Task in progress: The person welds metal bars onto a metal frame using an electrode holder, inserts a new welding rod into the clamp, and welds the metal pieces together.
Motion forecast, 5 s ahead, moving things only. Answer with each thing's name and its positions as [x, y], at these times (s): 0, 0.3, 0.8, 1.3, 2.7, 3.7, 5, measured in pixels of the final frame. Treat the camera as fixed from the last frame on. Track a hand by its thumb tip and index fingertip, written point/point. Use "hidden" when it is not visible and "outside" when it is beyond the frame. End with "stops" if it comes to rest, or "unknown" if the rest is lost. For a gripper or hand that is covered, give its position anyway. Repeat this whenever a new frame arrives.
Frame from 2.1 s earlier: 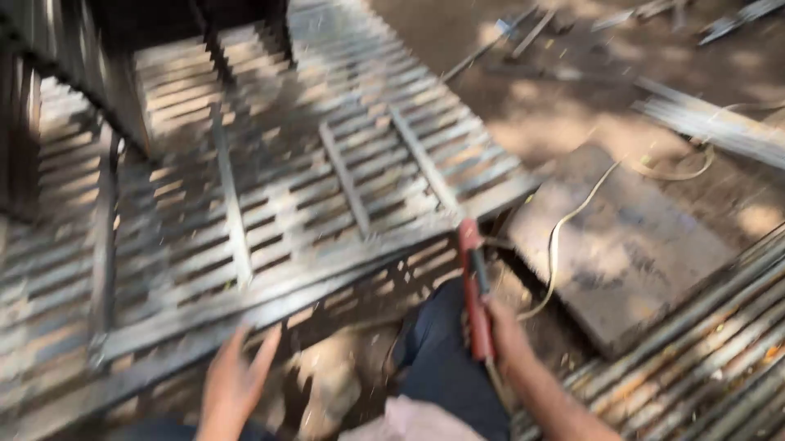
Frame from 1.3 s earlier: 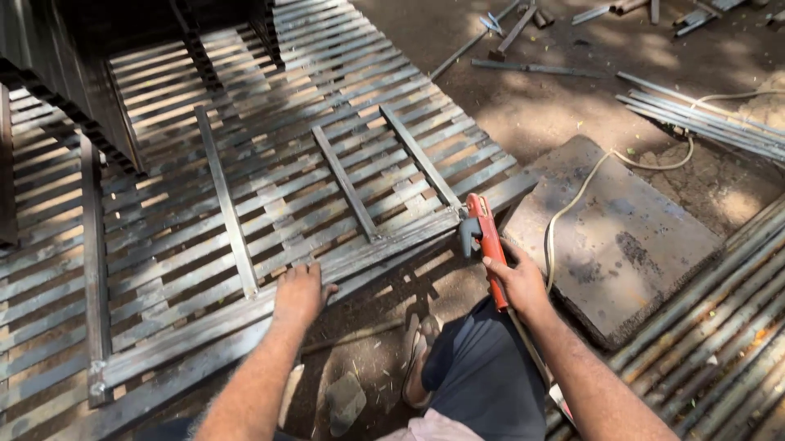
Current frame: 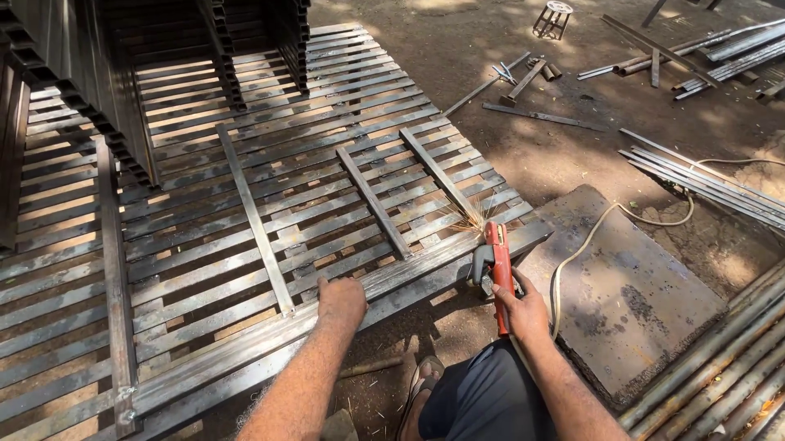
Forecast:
red electrode holder with cable: [500, 276] [508, 273] [507, 276] [448, 303] [440, 308] stops
left hand: [356, 300]/[350, 299] [362, 310]/[352, 301] [363, 314]/[345, 309] [360, 311]/[343, 307] [359, 317]/[342, 312] [362, 313]/[349, 303] [349, 309]/[345, 312]
right hand: [494, 288]/[511, 268] [507, 285]/[514, 267] [504, 287]/[514, 269] [451, 323]/[460, 291] [441, 326]/[450, 295] stops

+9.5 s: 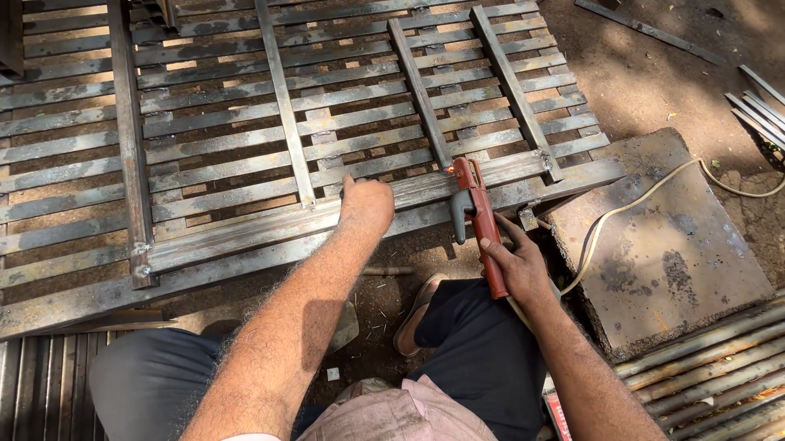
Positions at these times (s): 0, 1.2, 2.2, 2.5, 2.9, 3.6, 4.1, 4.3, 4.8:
red electrode holder with cable: [483, 225] [484, 223] [491, 221] [488, 221] [490, 221] [384, 251] [358, 245] stops
left hand: [378, 210]/[376, 206] [383, 202]/[378, 204] [375, 210]/[375, 212] [383, 204]/[377, 204] [385, 204]/[382, 204] [394, 294]/[404, 267] [366, 288]/[383, 260] [364, 287]/[379, 258] [364, 283]/[376, 253]
right hand: [483, 241]/[496, 215] [483, 241]/[496, 212] [492, 235]/[501, 211] [489, 236]/[500, 212] [492, 236]/[500, 213] [390, 273]/[399, 237] [359, 268]/[367, 235] stops

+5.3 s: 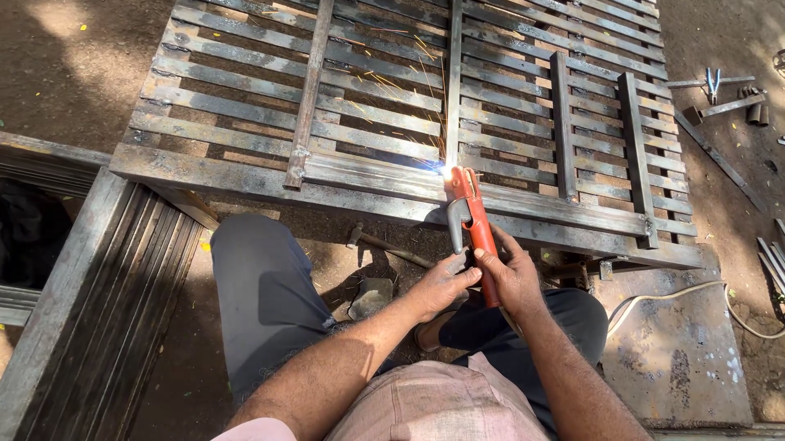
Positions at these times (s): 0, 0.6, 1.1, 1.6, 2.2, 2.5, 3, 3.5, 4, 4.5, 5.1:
red electrode holder with cable: [477, 233] [479, 233] [479, 234] [483, 234] [482, 233] [480, 232] [492, 230] [481, 232] [508, 224] [479, 211] [478, 214]
left hand: [479, 270]/[479, 250] [481, 270]/[478, 251] [480, 270]/[476, 250] [484, 271]/[485, 257] [481, 268]/[476, 249] [480, 269]/[473, 248] [486, 271]/[480, 239] [458, 223]/[485, 233] [482, 218]/[515, 227] [463, 226]/[494, 230] [461, 226]/[493, 235]
right hand: [478, 251]/[489, 228] [481, 250]/[488, 228] [480, 250]/[487, 227] [489, 250]/[492, 230] [485, 248]/[489, 227] [483, 249]/[489, 226] [498, 246]/[497, 226] [483, 253]/[496, 230] [484, 253]/[514, 218] [465, 256]/[498, 213] [456, 254]/[499, 215]

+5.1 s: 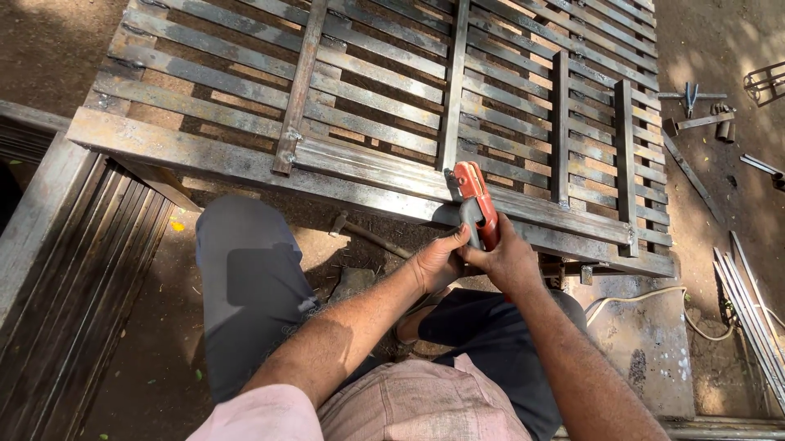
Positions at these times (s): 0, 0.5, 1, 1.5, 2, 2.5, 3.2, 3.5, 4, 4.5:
red electrode holder with cable: [481, 211] [483, 208] [485, 208] [496, 228] [488, 212] [485, 210] [485, 206] stops
left hand: [464, 224]/[493, 233] [467, 225]/[489, 229] [468, 224]/[488, 226] [480, 222]/[500, 233] [460, 219]/[489, 229] [454, 221]/[485, 228] [453, 220]/[483, 225] [457, 220]/[485, 226] stops
right hand: [454, 252]/[501, 213] [458, 252]/[503, 208] [461, 250]/[501, 210] [481, 246]/[499, 220] [458, 254]/[509, 209] [452, 257]/[508, 207] [453, 256]/[509, 203] stops

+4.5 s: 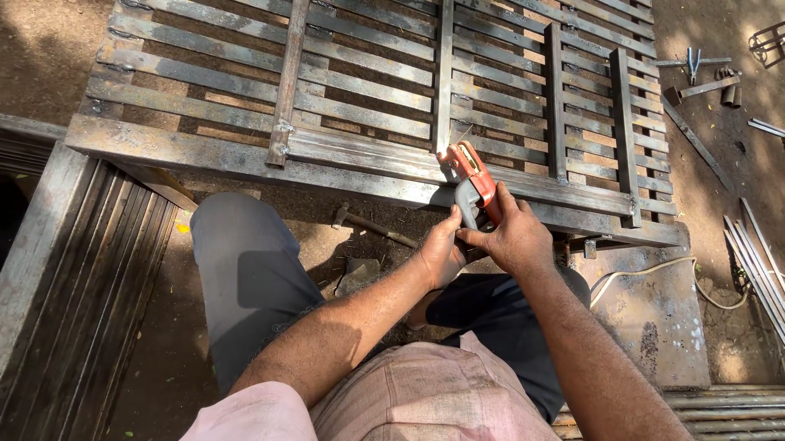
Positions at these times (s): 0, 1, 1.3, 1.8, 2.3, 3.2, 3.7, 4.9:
red electrode holder with cable: [480, 187] [483, 187] [481, 189] [480, 189] [479, 189] [478, 189] [474, 188] [464, 187]
left hand: [455, 204]/[484, 209] [460, 205]/[486, 211] [459, 206]/[484, 214] [458, 206]/[484, 212] [458, 209]/[484, 217] [457, 208]/[482, 214] [456, 209]/[477, 211] [440, 211]/[456, 212]

